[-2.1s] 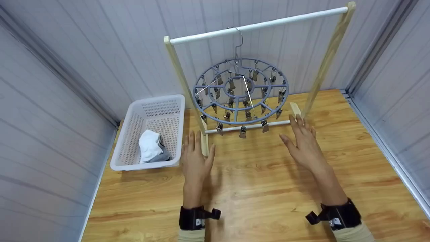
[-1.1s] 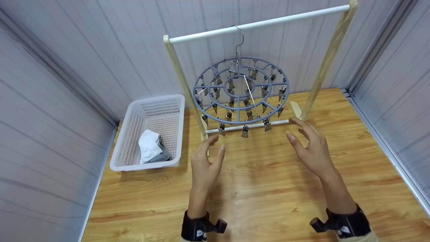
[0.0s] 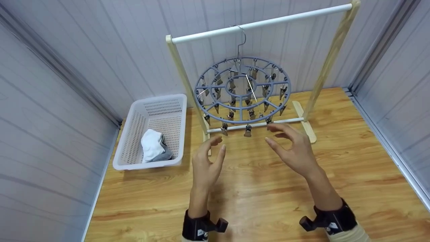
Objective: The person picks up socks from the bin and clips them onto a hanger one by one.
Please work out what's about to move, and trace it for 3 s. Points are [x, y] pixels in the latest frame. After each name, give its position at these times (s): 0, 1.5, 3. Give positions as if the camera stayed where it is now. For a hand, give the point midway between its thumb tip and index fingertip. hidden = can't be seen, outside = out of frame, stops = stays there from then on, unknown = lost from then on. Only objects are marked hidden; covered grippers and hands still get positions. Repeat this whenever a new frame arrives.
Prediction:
left hand: [221, 140] [221, 141] [183, 128]
right hand: [264, 132] [243, 130] [244, 133]

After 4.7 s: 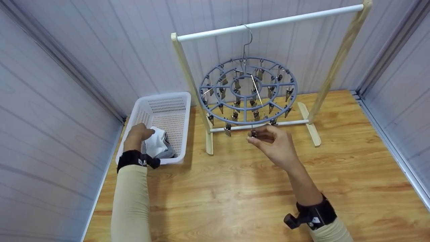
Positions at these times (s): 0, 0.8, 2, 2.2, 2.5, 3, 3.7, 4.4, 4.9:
white sock: [155, 142] [155, 142] [157, 141] [157, 140] [158, 140] [159, 135] [161, 122] [199, 143] [218, 147]
left hand: [147, 130] [148, 130] [154, 133] [154, 133] [151, 132] [150, 125] [154, 108] [189, 127] [207, 135]

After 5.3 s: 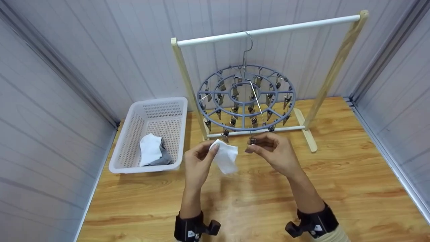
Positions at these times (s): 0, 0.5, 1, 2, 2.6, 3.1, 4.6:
white sock: [226, 156] [229, 157] [232, 159] [240, 162] [239, 165] [238, 166] [224, 162]
left hand: [216, 143] [222, 145] [225, 145] [233, 149] [233, 150] [233, 150] [219, 146]
right hand: [249, 142] [250, 141] [252, 141] [249, 143] [247, 144] [245, 146] [267, 132]

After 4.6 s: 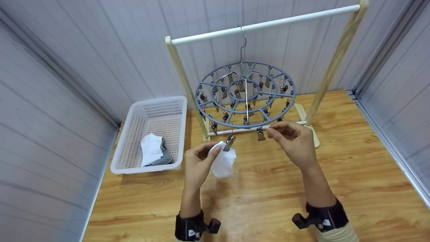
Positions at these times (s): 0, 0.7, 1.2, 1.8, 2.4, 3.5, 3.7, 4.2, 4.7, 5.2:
white sock: [223, 161] [221, 162] [220, 163] [224, 158] [226, 149] stops
left hand: [218, 144] [217, 146] [217, 146] [216, 145] [214, 145] [206, 143] [207, 143] [208, 143] [196, 142] [174, 129]
right hand: [267, 129] [252, 133] [249, 134] [249, 136] [248, 136] stops

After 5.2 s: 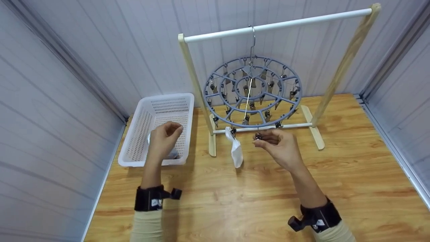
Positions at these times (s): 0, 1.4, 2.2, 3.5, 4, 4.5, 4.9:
white sock: [158, 145] [158, 145] [159, 141] [157, 142] [155, 141] [157, 134] [160, 129]
left hand: [180, 126] [148, 131] [153, 135] [149, 132] [150, 128] [150, 120] [152, 114]

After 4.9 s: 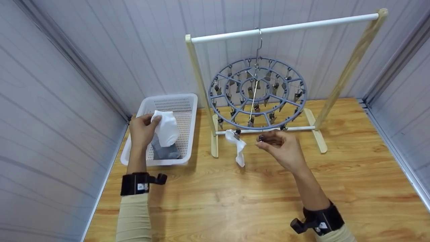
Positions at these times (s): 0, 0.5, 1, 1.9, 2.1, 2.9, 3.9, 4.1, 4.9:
white sock: [167, 128] [176, 129] [202, 147] [223, 157] [226, 158] [241, 163] stops
left hand: [156, 114] [164, 117] [191, 136] [215, 145] [221, 146] [239, 152] [243, 152] stops

